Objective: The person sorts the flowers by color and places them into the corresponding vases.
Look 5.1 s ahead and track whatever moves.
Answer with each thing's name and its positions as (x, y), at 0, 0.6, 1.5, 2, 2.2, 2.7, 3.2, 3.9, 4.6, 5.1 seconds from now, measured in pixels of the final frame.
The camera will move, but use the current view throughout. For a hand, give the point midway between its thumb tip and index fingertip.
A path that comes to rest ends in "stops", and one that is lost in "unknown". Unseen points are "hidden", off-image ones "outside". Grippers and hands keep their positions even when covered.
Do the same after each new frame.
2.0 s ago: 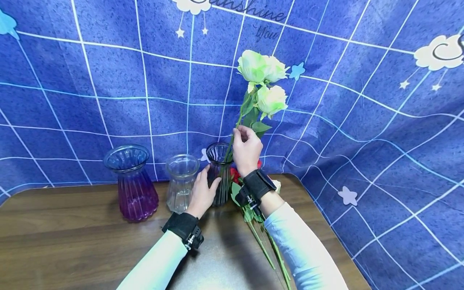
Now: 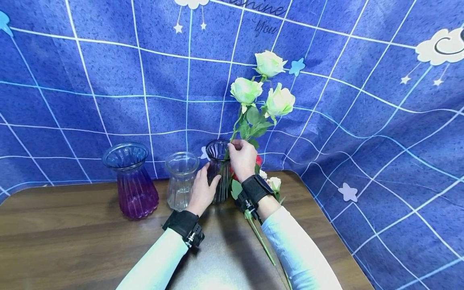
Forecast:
left hand: (209, 168) (208, 169) (196, 174) (177, 176) (170, 177) (168, 176) (169, 178) stops
right hand: (224, 143) (231, 149) (257, 184) (257, 204) (255, 212) (253, 220) (251, 223) (250, 220) (249, 222) (250, 217)

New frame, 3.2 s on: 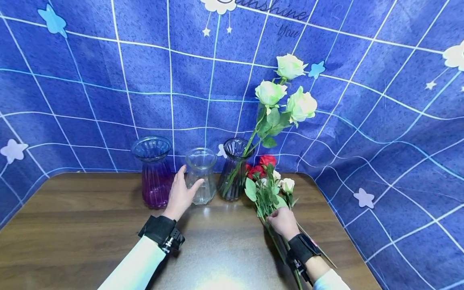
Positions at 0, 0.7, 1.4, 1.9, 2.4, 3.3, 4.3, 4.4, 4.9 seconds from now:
red carnation: (270, 215) (269, 213) (269, 213) (269, 211) (273, 201) (311, 173) (264, 130) (257, 123) (245, 104)
right hand: (264, 220) (263, 217) (262, 219) (263, 214) (268, 205) (303, 179) (254, 138) (248, 133) (235, 114)

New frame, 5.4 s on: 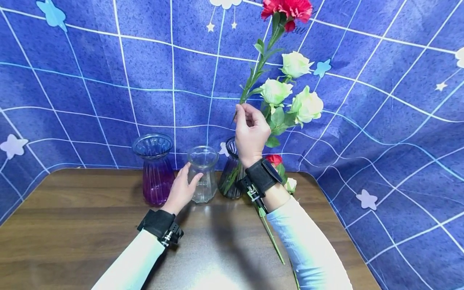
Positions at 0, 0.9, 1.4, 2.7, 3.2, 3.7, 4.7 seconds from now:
red carnation: (245, 95) (230, 118) (229, 123) (222, 138) (222, 141) stops
right hand: (233, 106) (221, 125) (220, 130) (214, 143) (212, 148) (210, 153) (214, 162)

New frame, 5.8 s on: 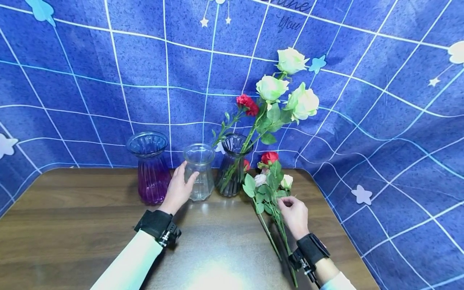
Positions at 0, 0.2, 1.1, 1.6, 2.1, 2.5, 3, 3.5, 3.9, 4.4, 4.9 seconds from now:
large red rose: (276, 203) (276, 203) (276, 203) (276, 204) (277, 204) (287, 201) (307, 177) (319, 155) (307, 140) (286, 122) (259, 103)
right hand: (274, 200) (278, 206) (277, 220) (276, 219) (276, 218) (283, 214) (298, 196) (305, 178) (293, 165) (274, 150) (248, 131)

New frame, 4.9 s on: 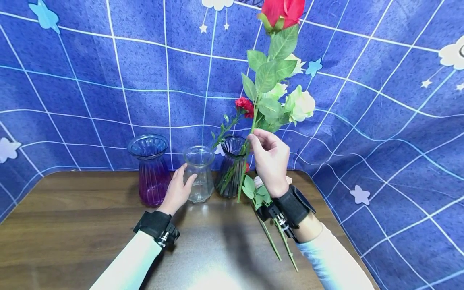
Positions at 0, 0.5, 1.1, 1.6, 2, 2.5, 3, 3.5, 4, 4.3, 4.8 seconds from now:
large red rose: (257, 105) (244, 88) (235, 84) (227, 91) (224, 94) (221, 102) (220, 115) (220, 125) (220, 129) (222, 127) (221, 132)
right hand: (246, 133) (234, 114) (223, 108) (216, 111) (214, 112) (213, 118) (212, 127) (210, 137) (208, 142) (209, 143) (206, 149)

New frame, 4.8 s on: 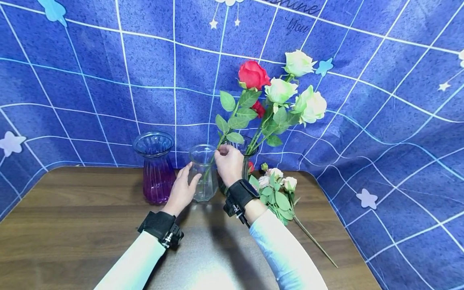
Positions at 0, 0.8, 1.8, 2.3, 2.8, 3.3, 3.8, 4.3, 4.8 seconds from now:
small red rose: (251, 168) (251, 168) (251, 168) (251, 168) (251, 168) (251, 168) (262, 211) (264, 209) (273, 198)
right hand: (212, 149) (214, 150) (229, 167) (261, 183) (264, 207) (259, 214) (257, 214) (259, 212) (267, 201)

